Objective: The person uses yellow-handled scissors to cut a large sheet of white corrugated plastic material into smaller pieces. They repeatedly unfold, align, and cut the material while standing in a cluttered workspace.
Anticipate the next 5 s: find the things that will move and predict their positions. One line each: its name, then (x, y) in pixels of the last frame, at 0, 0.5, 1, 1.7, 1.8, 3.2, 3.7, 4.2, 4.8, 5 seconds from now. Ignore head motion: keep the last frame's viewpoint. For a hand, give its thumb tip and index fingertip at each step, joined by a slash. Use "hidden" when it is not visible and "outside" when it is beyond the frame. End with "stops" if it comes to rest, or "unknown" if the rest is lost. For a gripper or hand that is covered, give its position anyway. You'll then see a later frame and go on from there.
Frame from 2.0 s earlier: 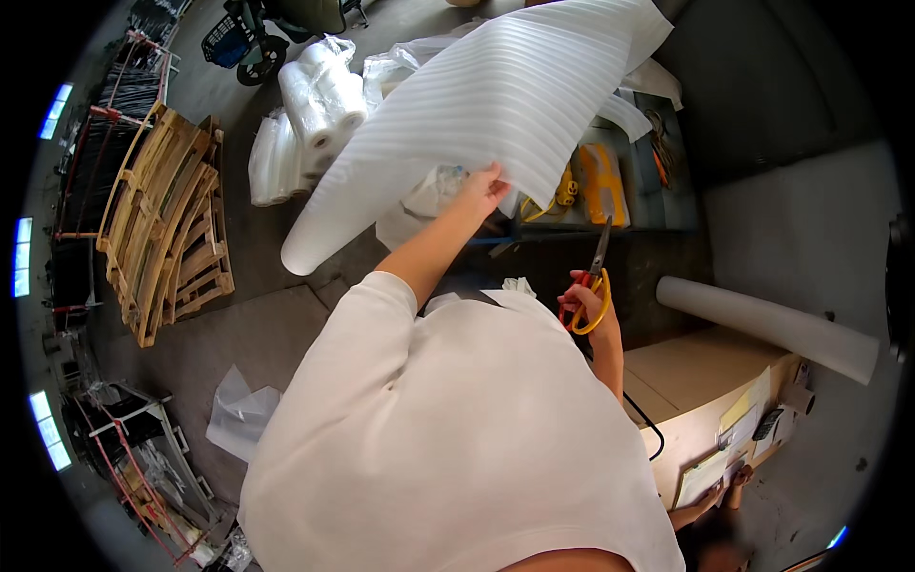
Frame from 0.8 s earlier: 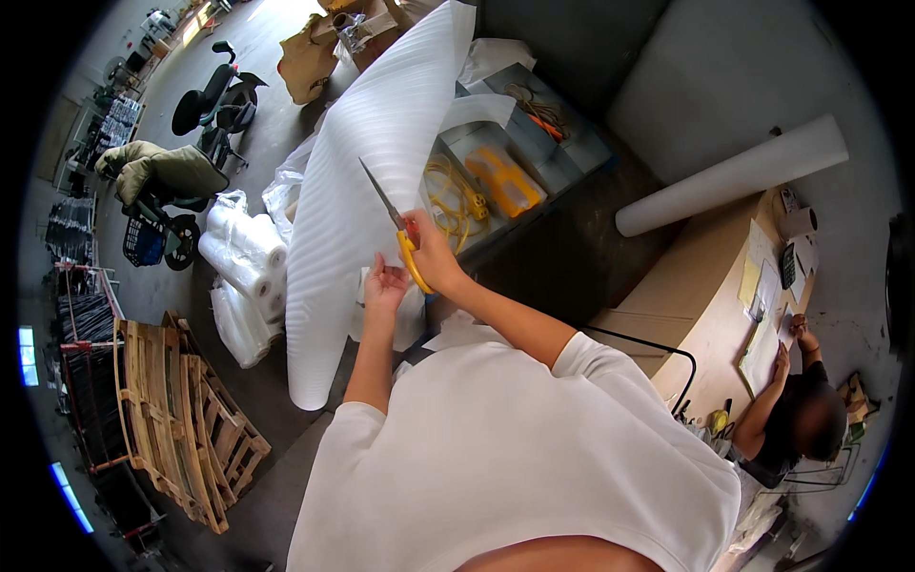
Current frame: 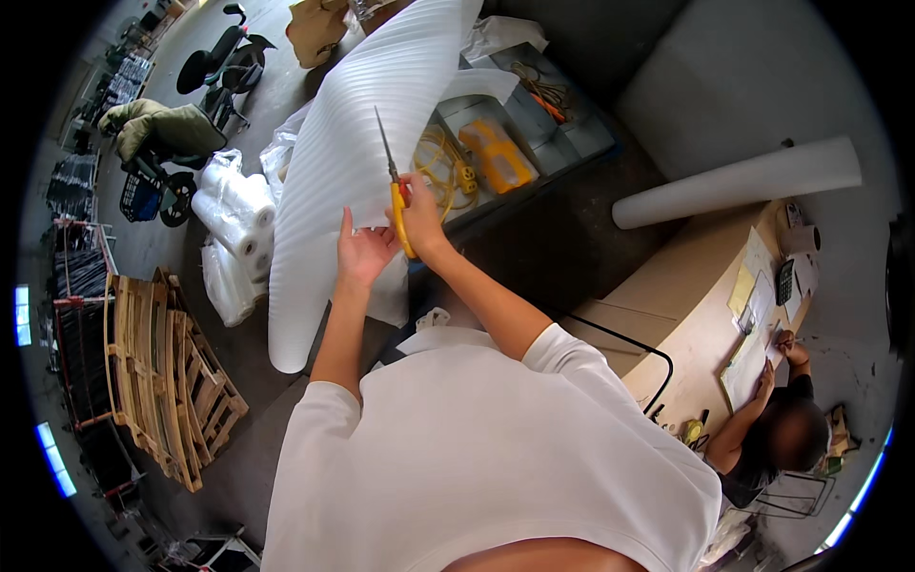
yellow and red handled scissors: (396, 186) (449, 211) (429, 188) (373, 92) (362, 59) hidden hidden (324, 31) (449, 371) (461, 372)
large white ribbed foam sheet on a roll: (350, 150) (327, 160) (288, 185) (257, 177) (251, 176) (139, 277) (127, 274) (242, 185) (286, 264) (293, 276)
left hand: (361, 206)/(380, 206) (201, 155)/(205, 143) (135, 120)/(137, 111) (78, 131)/(80, 126) (69, 144)/(69, 140) unknown
right hand: (388, 207)/(396, 184) (431, 202)/(431, 212) (414, 183)/(409, 191) (355, 99)/(360, 81) (344, 68)/(350, 45) (93, 104)/(90, 104) (97, 90)/(96, 88) (332, 50)/(328, 49) (442, 354)/(439, 359) (445, 361)/(447, 365)

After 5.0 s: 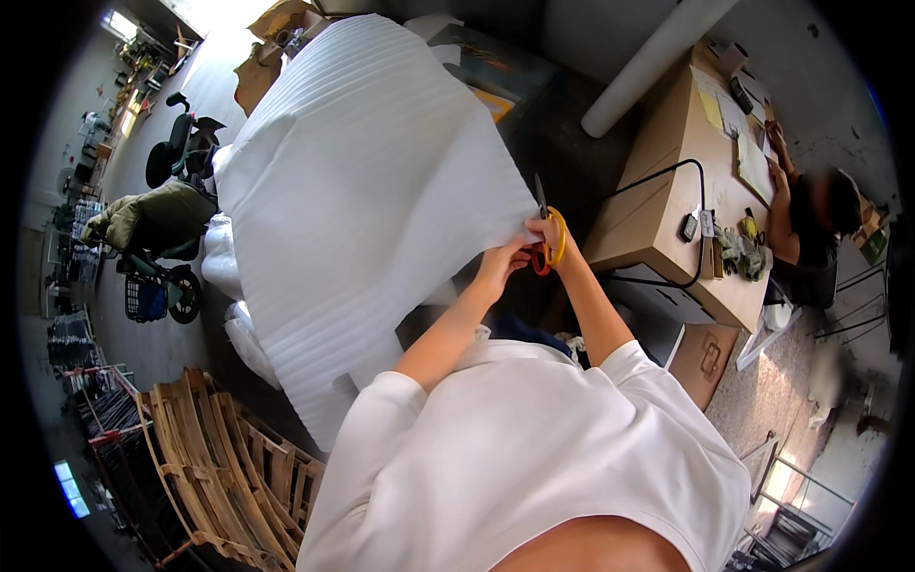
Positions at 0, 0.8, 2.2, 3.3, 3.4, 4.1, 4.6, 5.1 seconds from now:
yellow and red handled scissors: (548, 226) (534, 299) (411, 301) (611, 264) (623, 266) (533, 343) (469, 329) (453, 328)
large white ribbed foam sheet on a roll: (357, 207) (386, 221) (387, 209) (408, 219) (407, 220) (390, 232) (380, 241) (385, 238)
left hand: (513, 237)/(521, 241) (446, 257)/(450, 258) (384, 277)/(389, 279) (409, 298)/(410, 300) (422, 304)/(421, 308) (442, 305)/(443, 307) (446, 302)/(447, 306) (438, 299)/(446, 306)
right hand: (529, 223)/(532, 226) (522, 292)/(523, 298) (405, 309)/(410, 307) (588, 254)/(604, 247) (598, 257)/(613, 251) (526, 358)/(519, 344) (467, 357)/(462, 337) (444, 342)/(442, 336)

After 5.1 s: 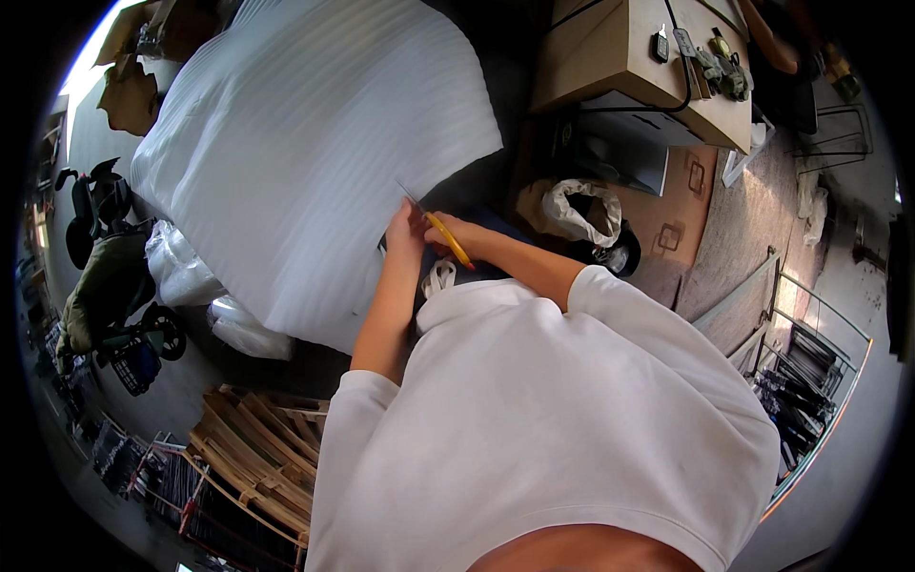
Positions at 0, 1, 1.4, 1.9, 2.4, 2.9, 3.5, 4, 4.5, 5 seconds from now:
yellow and red handled scissors: (432, 220) (344, 209) (449, 172) (536, 105) (524, 215) (459, 224) (451, 215) (448, 212) (426, 200) (403, 191)
large white ribbed foam sheet on a roll: (315, 157) (313, 106) (302, 102) (317, 122) (312, 161) (318, 176) (316, 156) (321, 175) (309, 175) (295, 192)
left hand: (402, 194)/(414, 198) (329, 173)/(345, 174) (281, 181)/(287, 185) (333, 215)/(338, 219) (389, 211)/(390, 212) (414, 207)/(413, 208) (419, 204)/(420, 206) (419, 207)/(421, 209) (418, 216)/(420, 216) (413, 231)/(414, 232)
right hand: (429, 241)/(423, 234) (338, 203)/(352, 218) (436, 153)/(435, 161) (527, 100)/(535, 99) (515, 212)/(512, 213) (453, 244)/(453, 234) (434, 210)/(449, 228) (427, 200)/(444, 225) (401, 185)/(421, 209) (377, 177)/(400, 201)

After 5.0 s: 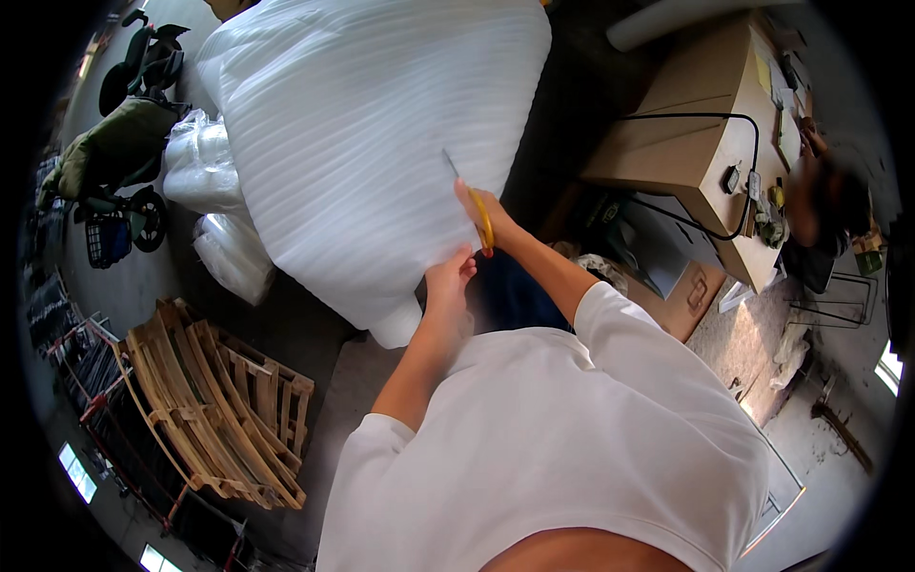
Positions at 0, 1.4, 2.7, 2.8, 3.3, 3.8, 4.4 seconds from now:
yellow and red handled scissors: (473, 203) (456, 168) (440, 113) (440, 108) (426, 90) (406, 71) (390, 53)
large white ribbed foam sheet on a roll: (372, 150) (364, 145) (358, 115) (358, 114) (358, 110) (342, 111) (331, 94)
left hand: (466, 245)/(465, 246) (465, 267)/(462, 265) (470, 278)/(464, 276) (472, 283)/(466, 281) (472, 313)/(466, 311) (440, 338)/(434, 337) (394, 166)/(370, 144)
right hand: (458, 179)/(463, 211) (447, 148)/(436, 170) (428, 94)/(422, 123) (429, 89)/(424, 120) (415, 71)/(409, 101) (394, 52)/(391, 80) (375, 53)/(377, 60)

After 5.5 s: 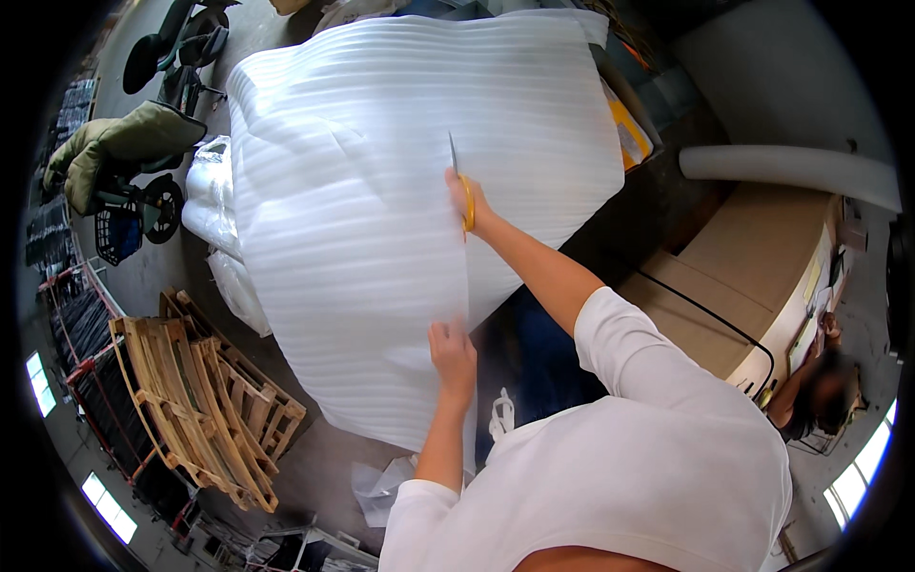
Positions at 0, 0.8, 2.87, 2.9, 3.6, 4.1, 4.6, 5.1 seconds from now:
yellow and red handled scissors: (462, 186) (461, 124) (509, 122) (499, 117) (342, 78) outside outside (622, 40)
large white ribbed foam sheet on a roll: (393, 214) (374, 200) (409, 284) (405, 287) (392, 287) (390, 273) (417, 289) (440, 288)
left hand: (458, 337)/(462, 319) (454, 376)/(455, 361) (396, 385)/(374, 379) (397, 390)/(381, 390) (392, 379)/(414, 379) (409, 378)/(427, 368) (437, 378)/(453, 374) (438, 397)/(437, 395)
right hand: (448, 169)/(449, 194) (449, 107)/(447, 130) (477, 165)/(480, 116) (469, 161)/(473, 112) (309, 156)/(313, 99) (268, 61)/(281, 36) outside (569, 56)/(568, 51)

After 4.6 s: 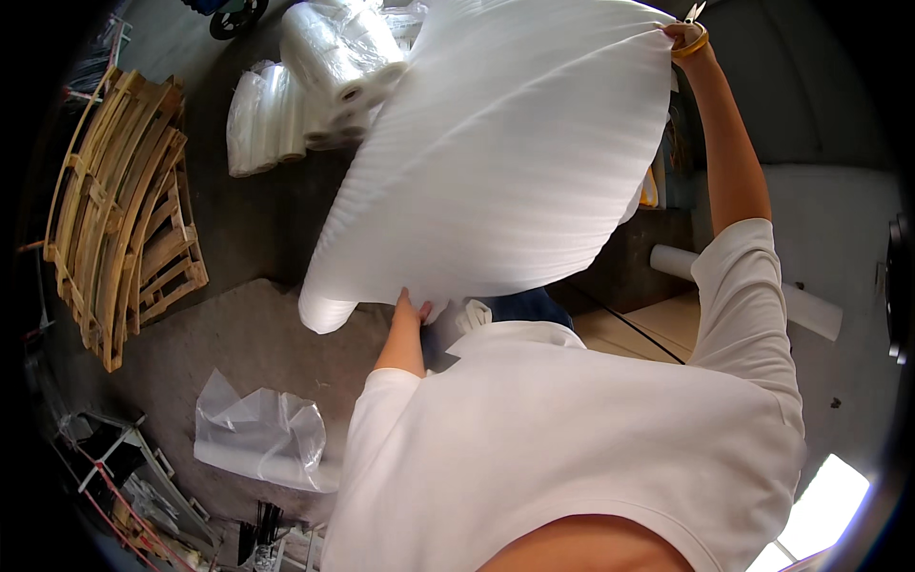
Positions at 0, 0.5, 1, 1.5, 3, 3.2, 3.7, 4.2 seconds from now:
yellow and red handled scissors: (691, 31) (700, 101) (609, 167) (471, 153) (523, 104) (530, 115) (535, 124) (535, 144)
large white ribbed foam sheet on a roll: (493, 157) (499, 176) (467, 146) (466, 77) (457, 63) (439, 70) (437, 82) (447, 76)
left hand: (405, 282)/(419, 289) (398, 299)/(394, 300) (492, 172)/(479, 152) (411, 115)/(432, 119) (522, 31)/(531, 6) (510, 45)/(507, 24) (481, 41)/(489, 19) (494, 32)/(480, 17)
right hand: (665, 20)/(663, 20) (675, 92)/(672, 92) (594, 171)/(593, 169) (451, 160)/(452, 154) (521, 95)/(513, 103) (527, 106)/(518, 115) (530, 119)/(525, 123) (530, 140)/(526, 142)

